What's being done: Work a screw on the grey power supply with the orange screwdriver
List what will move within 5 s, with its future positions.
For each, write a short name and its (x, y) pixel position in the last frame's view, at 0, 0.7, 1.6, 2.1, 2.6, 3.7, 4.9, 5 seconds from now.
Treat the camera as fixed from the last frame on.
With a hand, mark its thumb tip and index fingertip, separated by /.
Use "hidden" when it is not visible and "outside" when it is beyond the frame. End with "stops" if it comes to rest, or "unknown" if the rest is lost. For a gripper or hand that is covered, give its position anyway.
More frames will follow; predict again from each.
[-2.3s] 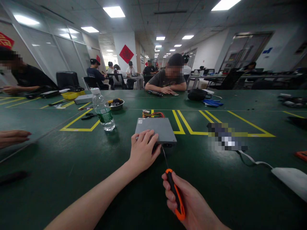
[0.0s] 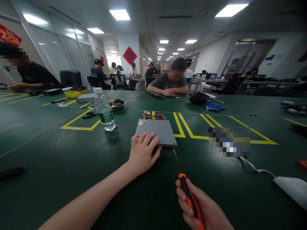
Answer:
orange and black screwdriver: (186, 187) (186, 187) (185, 187) (185, 187) (185, 186) (184, 176) (175, 178) (175, 178)
right hand: (184, 179)/(178, 186) (184, 178)/(179, 186) (183, 178)/(177, 183) (183, 177)/(178, 183) (182, 177)/(177, 184) (179, 196)/(176, 188) (179, 206)/(170, 198) (178, 213)/(170, 197)

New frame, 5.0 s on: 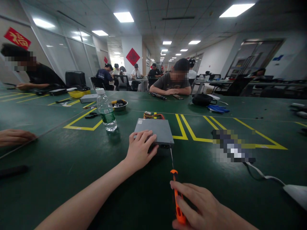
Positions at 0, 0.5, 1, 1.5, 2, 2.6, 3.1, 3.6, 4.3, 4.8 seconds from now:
orange and black screwdriver: (176, 183) (177, 183) (178, 183) (172, 184) (168, 181) (160, 181) stops
right hand: (179, 220)/(170, 203) (178, 222)/(170, 197) (181, 220)/(171, 197) (177, 220)/(172, 202) (170, 213)/(167, 196) (157, 220)/(158, 203) (166, 218)/(163, 203) (165, 216)/(159, 201) (162, 214)/(159, 204) (161, 213)/(161, 205)

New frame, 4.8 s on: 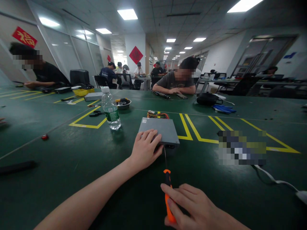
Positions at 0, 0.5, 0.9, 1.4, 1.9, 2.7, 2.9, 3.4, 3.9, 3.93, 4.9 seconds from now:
orange and black screwdriver: (168, 182) (169, 182) (169, 181) (170, 182) (169, 182) (173, 181) (177, 183) (188, 182) (187, 182) (187, 182) (185, 184)
right hand: (168, 215)/(168, 207) (171, 218)/(170, 206) (168, 217)/(168, 205) (171, 215)/(170, 205) (170, 215)/(171, 206) (178, 198)/(171, 198) (183, 203)/(174, 199) (192, 199)/(185, 199) (190, 200)/(183, 197) (190, 205)/(182, 197) (192, 229)/(182, 202)

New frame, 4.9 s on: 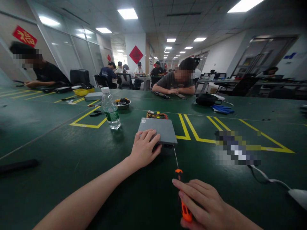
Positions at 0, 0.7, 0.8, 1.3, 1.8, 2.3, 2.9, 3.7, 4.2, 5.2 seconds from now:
orange and black screwdriver: (181, 181) (178, 181) (178, 181) (179, 180) (179, 181) (174, 180) (172, 180) (170, 180) (166, 180) (167, 179)
right hand: (186, 222)/(178, 198) (185, 222)/(174, 197) (185, 220)/(173, 198) (186, 218)/(175, 199) (184, 215)/(175, 199) (180, 217)/(176, 200) (178, 211)/(174, 196) (175, 218)/(165, 198) (168, 219)/(160, 197) (172, 216)/(163, 198)

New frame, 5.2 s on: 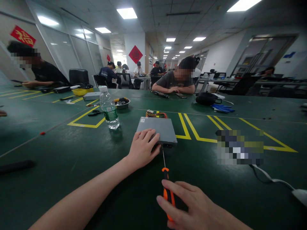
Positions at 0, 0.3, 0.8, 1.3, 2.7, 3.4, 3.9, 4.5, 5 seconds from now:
right hand: (171, 220)/(163, 200) (167, 223)/(165, 201) (166, 220)/(164, 201) (169, 222)/(164, 201) (166, 225)/(162, 196) (168, 220)/(160, 198) (168, 221)/(159, 197) stops

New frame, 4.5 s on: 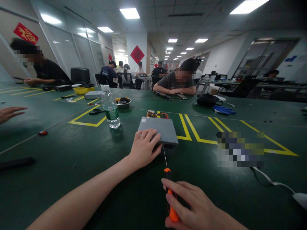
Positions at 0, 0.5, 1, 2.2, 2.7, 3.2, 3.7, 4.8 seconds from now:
orange and black screwdriver: (169, 181) (167, 181) (167, 181) (168, 180) (168, 181) (166, 181) (167, 180) (184, 182)
right hand: (170, 221)/(166, 199) (171, 221)/(163, 202) (173, 222)/(165, 202) (170, 219)/(167, 202) (169, 217)/(166, 199) (171, 219)/(165, 198) (166, 219)/(165, 200) (190, 213)/(179, 199)

